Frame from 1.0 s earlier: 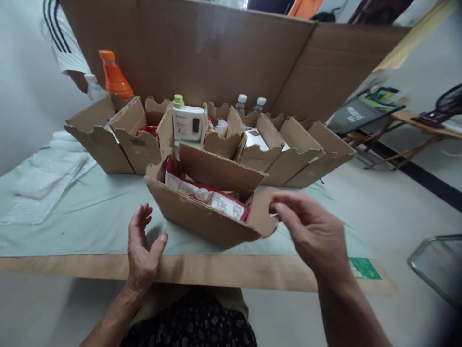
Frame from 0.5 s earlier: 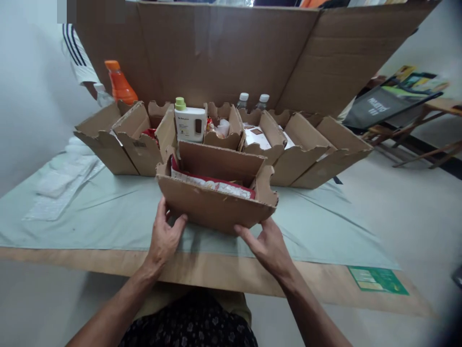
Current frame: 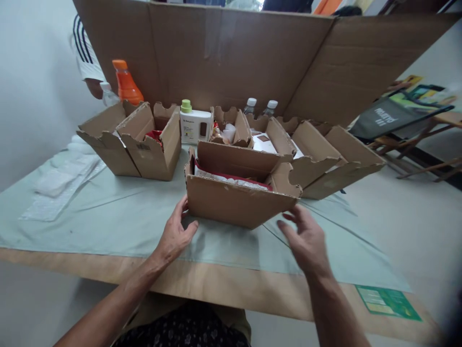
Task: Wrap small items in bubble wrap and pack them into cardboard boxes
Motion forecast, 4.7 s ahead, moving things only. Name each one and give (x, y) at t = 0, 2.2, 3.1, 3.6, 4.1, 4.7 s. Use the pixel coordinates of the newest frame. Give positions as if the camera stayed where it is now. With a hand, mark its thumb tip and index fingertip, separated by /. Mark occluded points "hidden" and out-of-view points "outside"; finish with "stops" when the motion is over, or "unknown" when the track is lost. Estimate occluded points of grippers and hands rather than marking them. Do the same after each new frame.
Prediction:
bubble wrap sheet: (59, 189) (60, 181) (93, 250) (146, 294) (182, 307) (213, 252)
left hand: (196, 220)/(190, 194) (62, 183)/(60, 184) (47, 229)/(61, 227) (134, 236)/(145, 220) (151, 251)/(147, 240) (179, 245)/(187, 238)
right hand: (277, 217)/(280, 200) (262, 235)/(259, 231) (216, 268)/(215, 247) (178, 307)/(188, 262) (222, 286)/(221, 262) (204, 257)/(196, 243)

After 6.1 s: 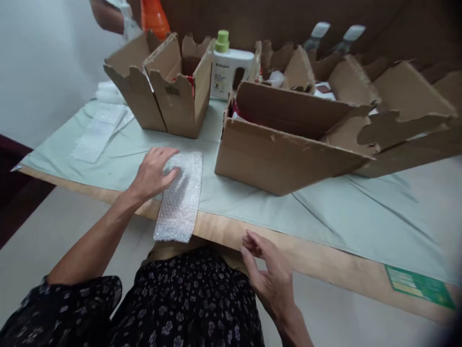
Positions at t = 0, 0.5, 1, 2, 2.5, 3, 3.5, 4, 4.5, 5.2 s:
cardboard box with red-and-white snack bag: (289, 143) (289, 143) (289, 143) (289, 143) (289, 143) (289, 143) (289, 143) (286, 139) (290, 131) (286, 141)
bubble wrap sheet: (180, 196) (183, 192) (182, 187) (183, 196) (184, 191) (185, 218) (237, 225) (372, 98) (263, 111) (194, 120)
left hand: (179, 171)/(183, 156) (164, 231)/(177, 223) (171, 205)/(172, 192) (167, 214)/(171, 203) (165, 191)/(166, 184) (181, 218)/(184, 210) (211, 213)/(211, 190) (244, 146)/(257, 138) (244, 145)/(259, 136) (222, 158)/(212, 120)
right hand: (241, 245)/(239, 227) (191, 230)/(182, 224) (191, 221)/(182, 215) (188, 210)/(182, 210) (188, 206)/(183, 198) (198, 224)/(194, 215) (258, 234)/(251, 228) (389, 109)/(378, 111) (285, 129)/(279, 135) (406, 142)/(385, 135)

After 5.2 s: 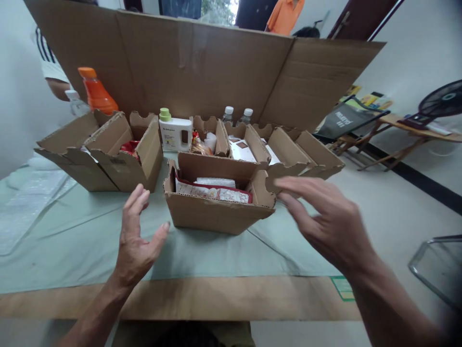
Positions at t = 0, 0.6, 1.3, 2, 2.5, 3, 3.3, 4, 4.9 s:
cardboard box with red-and-white snack bag: (217, 198) (221, 234) (158, 227) (132, 198) (143, 185) (164, 158) (163, 142) stops
cardboard box with red snack bags: (126, 154) (126, 154) (126, 154) (126, 154) (126, 154) (126, 154) (126, 154) (113, 153) (184, 221)
left hand: (167, 221)/(149, 192) (176, 267)/(169, 244) (144, 281)/(122, 251) (158, 277)/(132, 247) (162, 264)/(148, 233) (179, 212)/(181, 194) (174, 238)/(182, 223) (122, 260)/(120, 245) (149, 259)/(138, 231)
right hand: (280, 196)/(270, 190) (235, 265)/(244, 238) (198, 239)/(206, 207) (177, 189)/(185, 168) (187, 192)/(184, 185) (196, 190)/(190, 187) (188, 193)/(183, 188) (122, 165)/(117, 164) (216, 247)/(219, 236)

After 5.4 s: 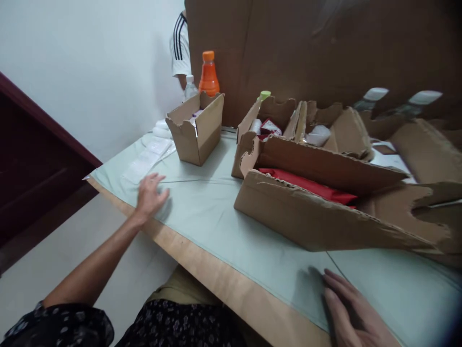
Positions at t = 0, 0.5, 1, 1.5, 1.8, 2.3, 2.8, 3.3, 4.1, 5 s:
bubble wrap sheet: (147, 159) (141, 165) outside (253, 255) (249, 255) (251, 253) (254, 258) (213, 256) (204, 219) (198, 227)
left hand: (168, 190)/(166, 179) (137, 175)/(137, 177) (256, 346)/(206, 293) (193, 208)/(189, 203) (186, 228)/(195, 225) (223, 257)/(232, 249) (197, 223)/(194, 215) (197, 188)/(201, 181) (190, 234)/(192, 215) (188, 259)/(195, 250)
right hand: (325, 289)/(320, 274) (326, 290)/(318, 276) (235, 326)/(231, 263) (355, 335)/(338, 324) (330, 333)/(325, 309) (290, 302)/(282, 280) (324, 284)/(322, 278) (238, 322)/(237, 285) (228, 273)/(226, 250) (209, 256)/(202, 247)

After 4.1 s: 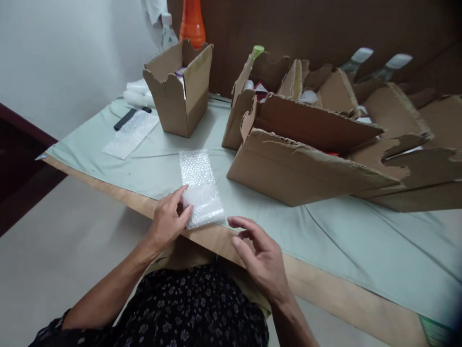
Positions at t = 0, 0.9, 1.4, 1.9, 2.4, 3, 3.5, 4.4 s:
cardboard box with red snack bags: (310, 154) (310, 154) (310, 154) (310, 154) (310, 154) (310, 154) (305, 156) (292, 155)
bubble wrap sheet: (201, 190) (198, 197) (200, 200) (201, 201) (200, 197) (245, 244) (221, 211) (175, 150)
left hand: (189, 205)/(189, 187) (191, 227)/(197, 218) (191, 223)/(194, 212) (191, 217)/(196, 204) (186, 203)/(182, 190) (230, 248)/(236, 246) (256, 154)/(263, 149) (250, 163)/(256, 144)
right hand: (233, 233)/(230, 213) (212, 222)/(203, 215) (210, 220)/(201, 215) (211, 215)/(203, 210) (215, 205)/(208, 198) (252, 252)/(248, 217) unknown

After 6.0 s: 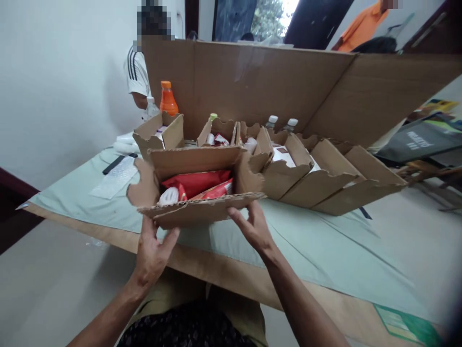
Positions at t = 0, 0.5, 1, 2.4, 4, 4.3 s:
cardboard box with red snack bags: (199, 188) (161, 177) (163, 171) (182, 149) (188, 139) (188, 139)
cardboard box with tissue packs: (160, 133) (160, 133) (160, 133) (160, 133) (160, 192) (227, 181)
left hand: (179, 222)/(163, 200) (169, 229)/(143, 207) (175, 225)/(155, 203) (190, 193)/(185, 173) (114, 185)/(130, 183) (187, 181)/(191, 177)
right hand: (228, 203)/(231, 193) (189, 168)/(198, 155) (188, 175)/(193, 161) (204, 173)/(198, 172) (205, 207)/(202, 194) (262, 193)/(248, 188)

